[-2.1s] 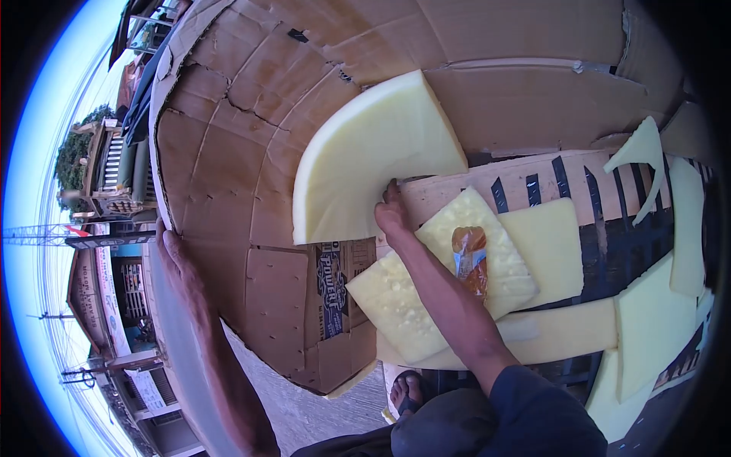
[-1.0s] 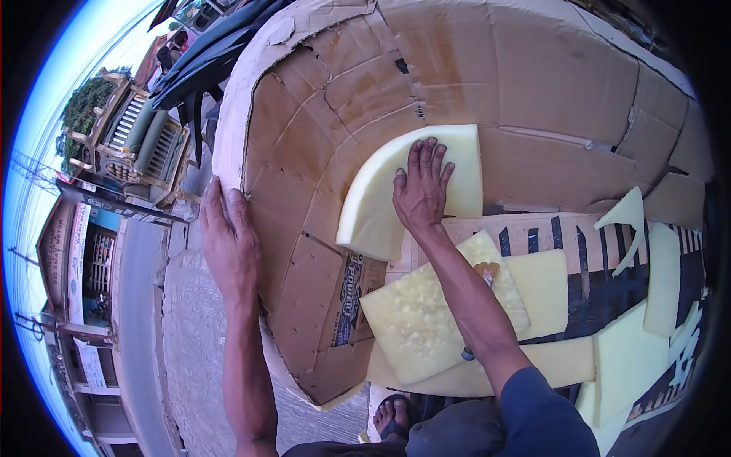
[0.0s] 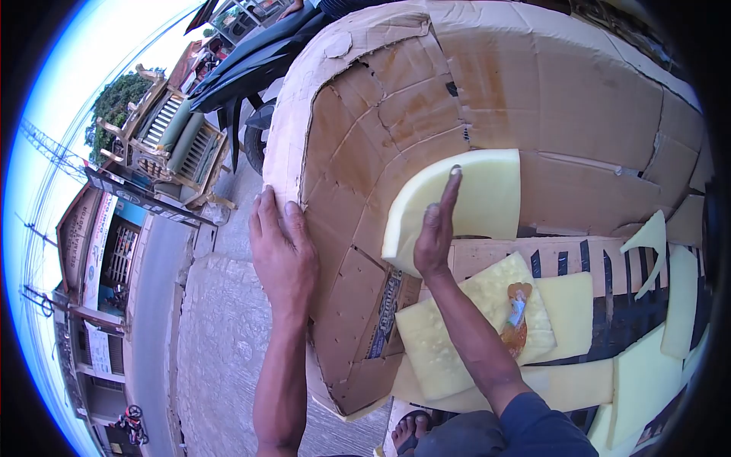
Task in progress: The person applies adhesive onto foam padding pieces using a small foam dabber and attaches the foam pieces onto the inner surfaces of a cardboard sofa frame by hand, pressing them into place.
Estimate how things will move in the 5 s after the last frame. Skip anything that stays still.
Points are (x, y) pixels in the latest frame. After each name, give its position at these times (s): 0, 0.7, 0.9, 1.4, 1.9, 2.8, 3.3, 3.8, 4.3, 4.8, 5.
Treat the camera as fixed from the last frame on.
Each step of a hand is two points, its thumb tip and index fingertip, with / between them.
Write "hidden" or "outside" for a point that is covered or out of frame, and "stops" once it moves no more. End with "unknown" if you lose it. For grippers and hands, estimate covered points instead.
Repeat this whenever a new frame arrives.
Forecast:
bumpy yellow foam sheet: (471, 324) (471, 324) (471, 324) (471, 324) (471, 324) (471, 324) (471, 324) (471, 324) (481, 331) (503, 329) (557, 316)
plastic bottle of amber glue: (515, 322) (515, 322) (515, 322) (515, 322) (487, 354) (454, 335) (450, 342) (423, 324) (408, 336) (401, 337) (397, 337)
small white foam dabber: (530, 380) (530, 380) (530, 380) (530, 380) (530, 380) (522, 373) (542, 365) (507, 371) (519, 360) (564, 357) (627, 346)
left hand: (291, 202)/(267, 188) (289, 203)/(267, 186) (290, 203)/(267, 186) (295, 219)/(273, 201) (504, 355)/(484, 335) (464, 327)/(467, 316) (462, 335)/(467, 322) (422, 313)/(433, 299) (404, 324)/(417, 314) (398, 327)/(410, 314) (393, 327)/(404, 311)
right hand: (413, 202)/(436, 169) (456, 227)/(435, 213) (472, 228)/(447, 219) (494, 271)/(499, 256) (485, 395)/(506, 359) (546, 378)/(543, 368) (541, 371)/(557, 361) (511, 376)/(508, 357) (519, 365)/(523, 354) (567, 361)/(570, 341) (634, 344)/(630, 328)

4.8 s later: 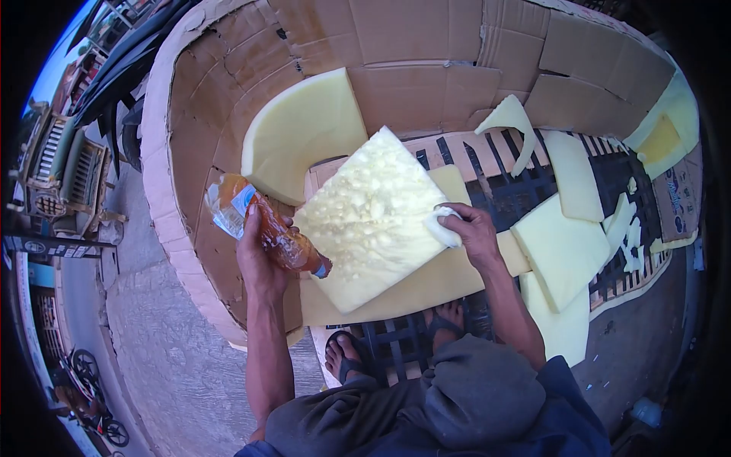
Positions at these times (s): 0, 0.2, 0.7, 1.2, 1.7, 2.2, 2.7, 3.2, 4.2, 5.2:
bumpy yellow foam sheet: (373, 217) (422, 192) (416, 248) stops
plastic bottle of amber glue: (267, 228) (264, 229) (262, 230) (250, 228) (286, 228) (378, 287) (378, 290) (377, 289) (319, 243) (334, 283)
small white foam dabber: (445, 226) (512, 203) (447, 222) (346, 263) (366, 246) (404, 169) (483, 225) (452, 284) (381, 288) (396, 202)
left hand: (253, 205)/(264, 198) (248, 204)/(258, 196) (238, 208)/(256, 203) (215, 208)/(239, 202) (284, 206)/(287, 209) (394, 269)/(384, 274) (391, 271)/(382, 279) (389, 269)/(382, 277) (303, 219)/(314, 218) (334, 257)/(341, 269)
right hand: (442, 219)/(440, 205) (513, 190)/(502, 180) (444, 215)/(440, 202) (347, 255)/(340, 254) (375, 235)/(363, 232) (412, 162)/(404, 159) (489, 226)/(483, 220) (457, 279)/(456, 274) (378, 272)/(372, 278) (397, 207)/(398, 207)

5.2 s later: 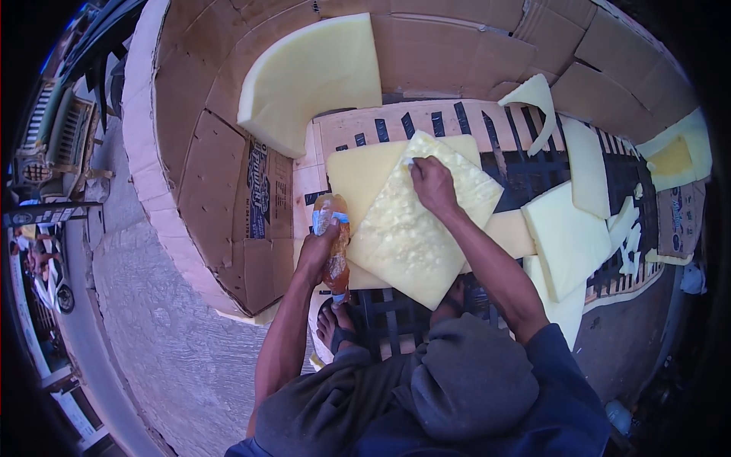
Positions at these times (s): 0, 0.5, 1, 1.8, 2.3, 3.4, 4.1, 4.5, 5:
plastic bottle of amber glue: (332, 246) (336, 245) (330, 235) (327, 251) (328, 250) (312, 216) (368, 240) (368, 239) (315, 212)
small white foam dabber: (409, 163) (397, 205) (387, 258) (354, 249) (427, 270) (373, 258) (402, 283) (399, 271) (377, 256)
left hand: (336, 218)/(342, 230) (341, 215)/(346, 227) (330, 206)/(335, 214) (329, 221)/(336, 233) (332, 221)/(337, 234) (289, 186)/(301, 184) (378, 213)/(379, 225) (375, 208)/(377, 218) (299, 179)/(306, 181)
right hand: (410, 169)/(411, 169) (406, 210)/(404, 206) (392, 253)/(391, 250) (361, 249)/(362, 246) (438, 272)/(436, 266) (372, 246)/(366, 249) (419, 265)/(418, 259) (406, 267)/(408, 265) (373, 240)/(364, 244)

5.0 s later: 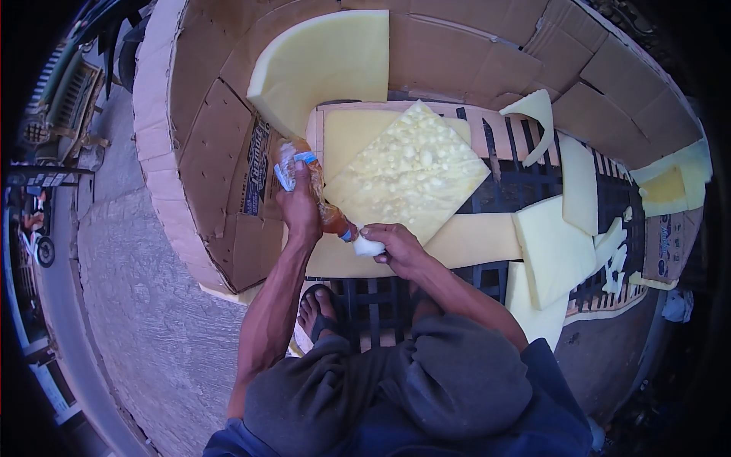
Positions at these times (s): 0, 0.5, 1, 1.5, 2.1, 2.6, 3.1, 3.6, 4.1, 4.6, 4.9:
plastic bottle of amber glue: (312, 194) (311, 213) (322, 205) (346, 219) (305, 173) (298, 172) (309, 206) (313, 207) (317, 202) (331, 208) (339, 206)
small white foam dabber: (368, 244) (362, 207) (436, 161) (434, 139) (360, 232) (360, 232) (397, 159) (370, 216) (435, 180) (483, 177) (409, 263)
left hand: (301, 159)/(306, 163) (313, 184)/(319, 192) (316, 188)/(321, 195) (319, 190)/(324, 193) (272, 152)/(286, 153) (287, 152)/(294, 160) (308, 188)/(318, 194) (312, 189)/(321, 194) (313, 189)/(321, 193) (315, 192)/(324, 201) (319, 196)/(327, 202)
right hand: (366, 228)/(356, 232) (370, 206)/(368, 206) (437, 166)/(437, 168) (428, 144)/(428, 146) (357, 220)/(354, 225) (358, 213)/(349, 221) (400, 159)/(401, 159) (379, 207)/(382, 205) (441, 176)/(441, 171) (476, 184)/(479, 179) (420, 261)/(421, 253)

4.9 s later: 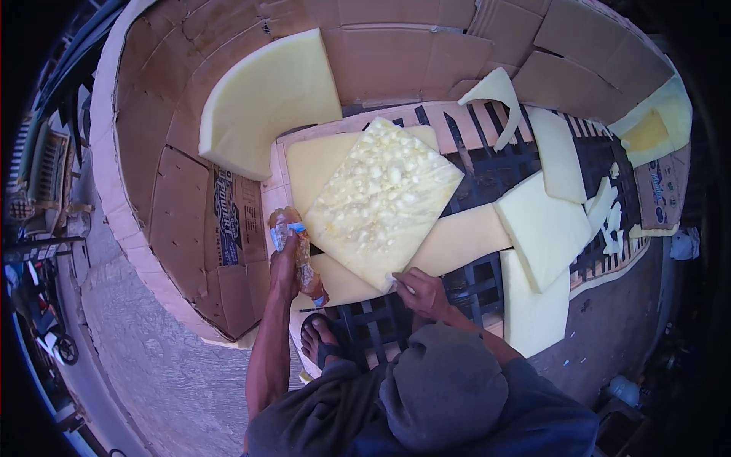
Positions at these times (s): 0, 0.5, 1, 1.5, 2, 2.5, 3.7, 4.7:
bumpy yellow foam sheet: (383, 200) (383, 200) (383, 200) (383, 200) (379, 201) (366, 130) outside (201, 26)
small white foam dabber: (393, 279) (394, 243) (450, 219) (483, 200) (458, 197) (433, 195) stops
left hand: (292, 231)/(302, 235) (287, 233)/(298, 236) (295, 243)/(302, 246) (304, 255)/(272, 251) (330, 265)/(323, 236) (261, 204)/(249, 188) (158, 96)/(138, 102) (165, 105)/(148, 114)
right hand: (405, 274)/(404, 266) (400, 232)/(402, 225) (446, 207)/(456, 203) (482, 200)/(493, 186) (455, 195)/(457, 160) (492, 122)/(505, 92) (317, 17)/outside (284, 14)/outside

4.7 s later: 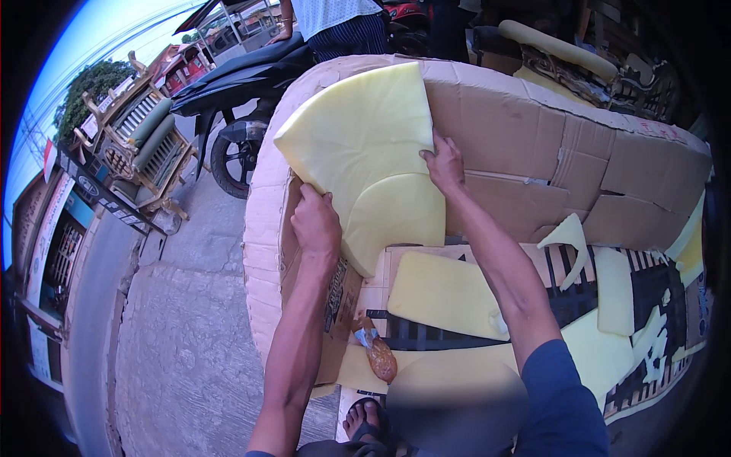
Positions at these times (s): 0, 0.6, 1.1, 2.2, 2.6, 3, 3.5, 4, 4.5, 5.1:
bumpy yellow foam sheet: (360, 135) (362, 134) (361, 149) (350, 138) (362, 142) (352, 142) (356, 140) (360, 137) (380, 131) (359, 138)
left hand: (329, 191)/(313, 191) (349, 172)/(331, 170) (361, 105)/(342, 79) (302, 86)/(288, 78) (287, 110)/(281, 82) (284, 78)/(267, 82) (293, 81)/(272, 85) (292, 80)/(274, 84) (285, 98)/(289, 102) (304, 115)/(305, 105)
right hand: (423, 151)/(433, 126) (424, 149)/(440, 138) (425, 153)/(440, 142) (334, 138)/(336, 103) (336, 119)/(340, 87) (335, 114)/(336, 86) unknown

